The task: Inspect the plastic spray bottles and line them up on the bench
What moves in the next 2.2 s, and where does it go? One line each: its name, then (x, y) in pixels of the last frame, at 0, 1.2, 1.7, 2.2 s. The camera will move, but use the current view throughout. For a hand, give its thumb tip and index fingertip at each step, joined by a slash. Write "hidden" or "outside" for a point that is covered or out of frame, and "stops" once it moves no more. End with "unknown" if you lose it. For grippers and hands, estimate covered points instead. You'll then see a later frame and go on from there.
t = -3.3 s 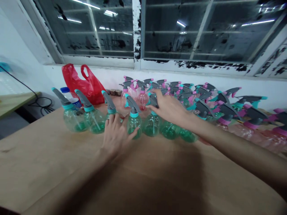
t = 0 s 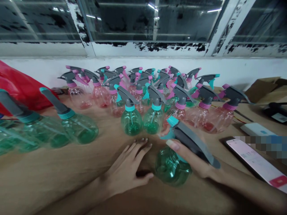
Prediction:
right hand: (167, 146)/(167, 141) (168, 145)/(158, 130) (167, 145)/(158, 132) (163, 143)/(165, 146)

